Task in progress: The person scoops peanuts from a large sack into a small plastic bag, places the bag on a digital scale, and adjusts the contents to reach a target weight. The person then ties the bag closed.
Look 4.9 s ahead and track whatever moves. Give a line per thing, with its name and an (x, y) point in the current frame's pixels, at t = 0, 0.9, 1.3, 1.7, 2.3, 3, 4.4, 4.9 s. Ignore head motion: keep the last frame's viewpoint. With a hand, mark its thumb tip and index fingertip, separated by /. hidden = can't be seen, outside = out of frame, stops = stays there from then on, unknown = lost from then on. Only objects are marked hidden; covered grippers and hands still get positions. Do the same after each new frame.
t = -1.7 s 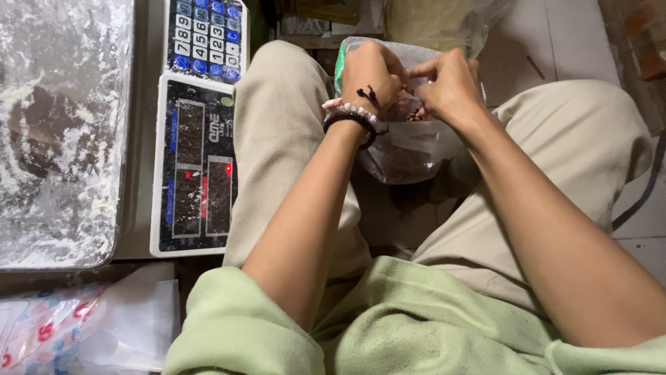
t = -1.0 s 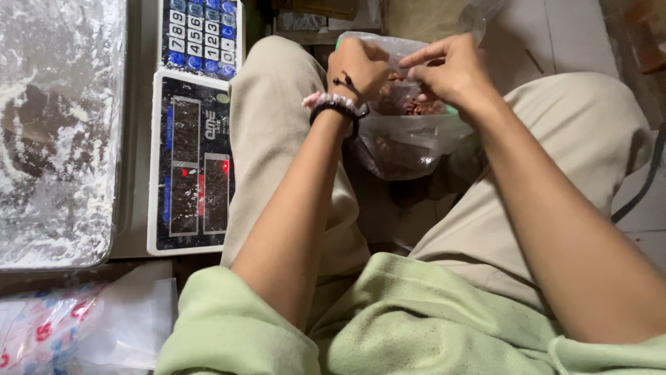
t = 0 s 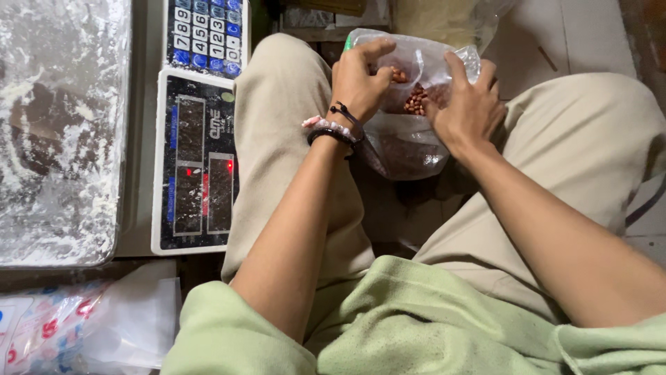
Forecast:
small clear plastic bag of peanuts: (399, 81) (401, 80) (407, 82) (412, 84) (402, 85) (408, 88) (407, 77) (403, 76)
translucent plastic scoop: (437, 96) (459, 87) (493, 66) (489, 47) (478, 42) (470, 44) (441, 101) (441, 101)
left hand: (386, 68)/(390, 41) (386, 68)/(390, 43) (388, 66)/(399, 43) (396, 69)/(405, 44) (400, 69)/(406, 40) (400, 71)/(405, 41) (394, 66)/(399, 37) (394, 63)/(398, 35)
right hand: (430, 106)/(448, 56) (498, 68)/(500, 53) (568, 34)/(551, 45) outside/(564, 24) (514, 22)/outside (510, 24)/outside (445, 54)/(452, 52) (417, 71)/(422, 76)

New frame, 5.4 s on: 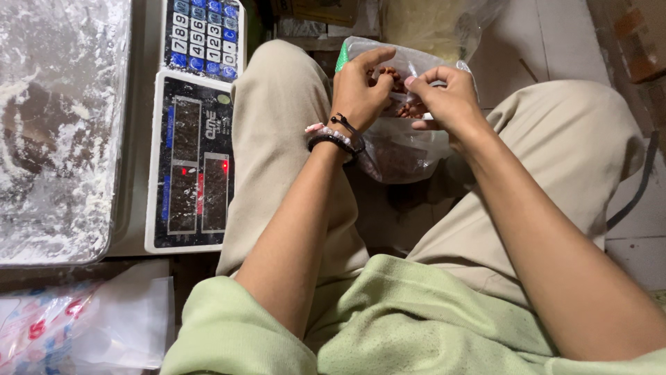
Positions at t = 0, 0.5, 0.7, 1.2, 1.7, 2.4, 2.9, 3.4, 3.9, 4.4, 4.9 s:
small clear plastic bag of peanuts: (395, 89) (399, 89) (398, 92) (399, 91) (404, 80) hidden hidden outside outside (5, 79) (4, 82)
left hand: (385, 75)/(390, 48) (383, 72)/(388, 47) (382, 78)/(389, 57) (384, 74)/(392, 48) (388, 50)/(388, 19) unknown
right hand: (410, 81)/(414, 88) (418, 72)/(423, 77) (417, 82)/(422, 86) (421, 75)/(425, 81) (433, 46)/(436, 53) unknown

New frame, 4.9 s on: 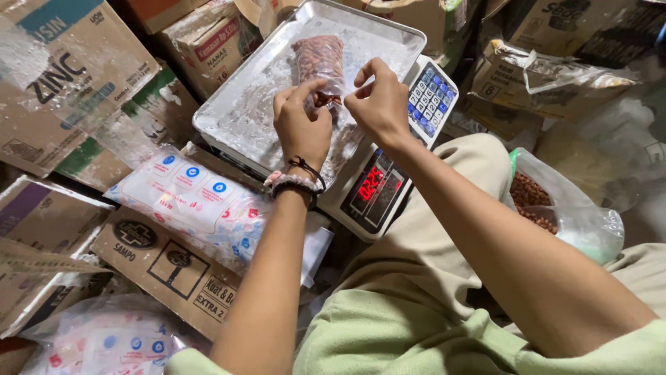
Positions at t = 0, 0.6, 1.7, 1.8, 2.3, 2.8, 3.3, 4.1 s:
translucent plastic scoop: (572, 225) (572, 225) (572, 225) (572, 225) (572, 225) (569, 208) (558, 200) (559, 206)
left hand: (319, 108)/(321, 83) (316, 115)/(325, 110) (402, 128)/(424, 112) (437, 137)/(461, 121) (530, 198)/(545, 181) (527, 215)/(536, 200) (521, 220)/(523, 211) (512, 225)/(517, 222)
right hand: (351, 95)/(361, 85) (354, 116)/(353, 94) (479, 99)/(472, 92) (504, 107)/(499, 101) (542, 189)/(549, 182) (533, 211)/(570, 191) (545, 212)/(586, 189) (561, 208)/(569, 194)

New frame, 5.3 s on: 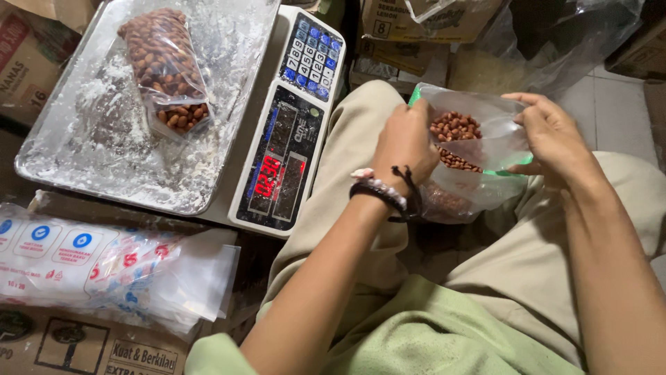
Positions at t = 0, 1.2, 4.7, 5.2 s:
small clear plastic bag of peanuts: (166, 70) (160, 49) (166, 28) (165, 27)
translucent plastic scoop: (473, 130) (100, 148) hidden hidden
left hand: (422, 139)/(426, 115) (172, 119)/(166, 99) outside outside
right hand: (524, 112)/(503, 103) (272, 46)/(282, 27) unknown

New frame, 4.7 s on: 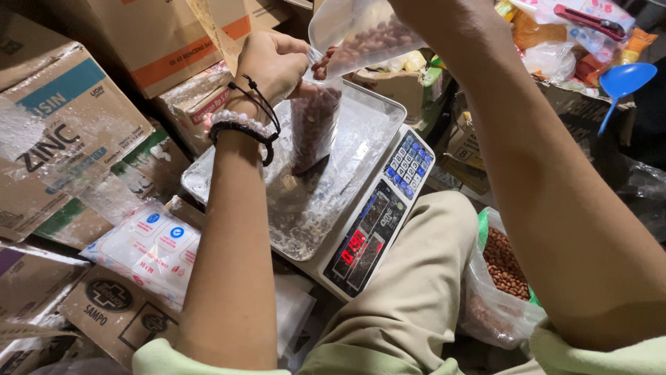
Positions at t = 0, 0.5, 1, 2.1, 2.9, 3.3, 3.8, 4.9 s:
small clear plastic bag of peanuts: (314, 123) (314, 122) (314, 119) (302, 81) (298, 131) (298, 140) (298, 146) (303, 147)
translucent plastic scoop: hidden hidden hidden (396, 54) (399, 121) (392, 134) (395, 140) (401, 151)
left hand: (305, 58)/(315, 55) (307, 58)/(316, 52) (300, 61)/(311, 50) (288, 55)/(306, 29) (296, 155)/(313, 133) (312, 179)/(322, 165) (292, 172)/(306, 161) (293, 178)/(307, 167)

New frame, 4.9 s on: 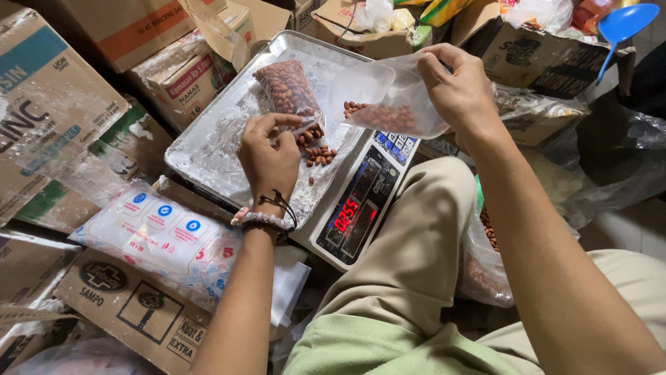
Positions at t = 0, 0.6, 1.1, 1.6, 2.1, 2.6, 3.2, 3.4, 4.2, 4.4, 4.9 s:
translucent plastic scoop: (393, 97) (486, 134) (513, 231) (505, 222) stops
left hand: (283, 134)/(296, 122) (293, 147)/(299, 132) (295, 152)/(302, 138) (288, 157)/(297, 143) (297, 167)/(298, 157) (305, 166)/(308, 154) (307, 169)/(311, 160) (311, 171)/(311, 160) (320, 174)/(314, 157) (316, 174)/(313, 158) (309, 170)/(302, 165)
right hand: (420, 57)/(416, 58) (533, 124)/(519, 121) (537, 223)/(538, 216) (348, 150)/(340, 137) (317, 167)/(316, 158) (309, 164)/(309, 157) (324, 147)/(325, 142) (373, 130)/(367, 127) (500, 199)/(508, 196) (471, 133)/(471, 125) (332, 154)/(317, 144)

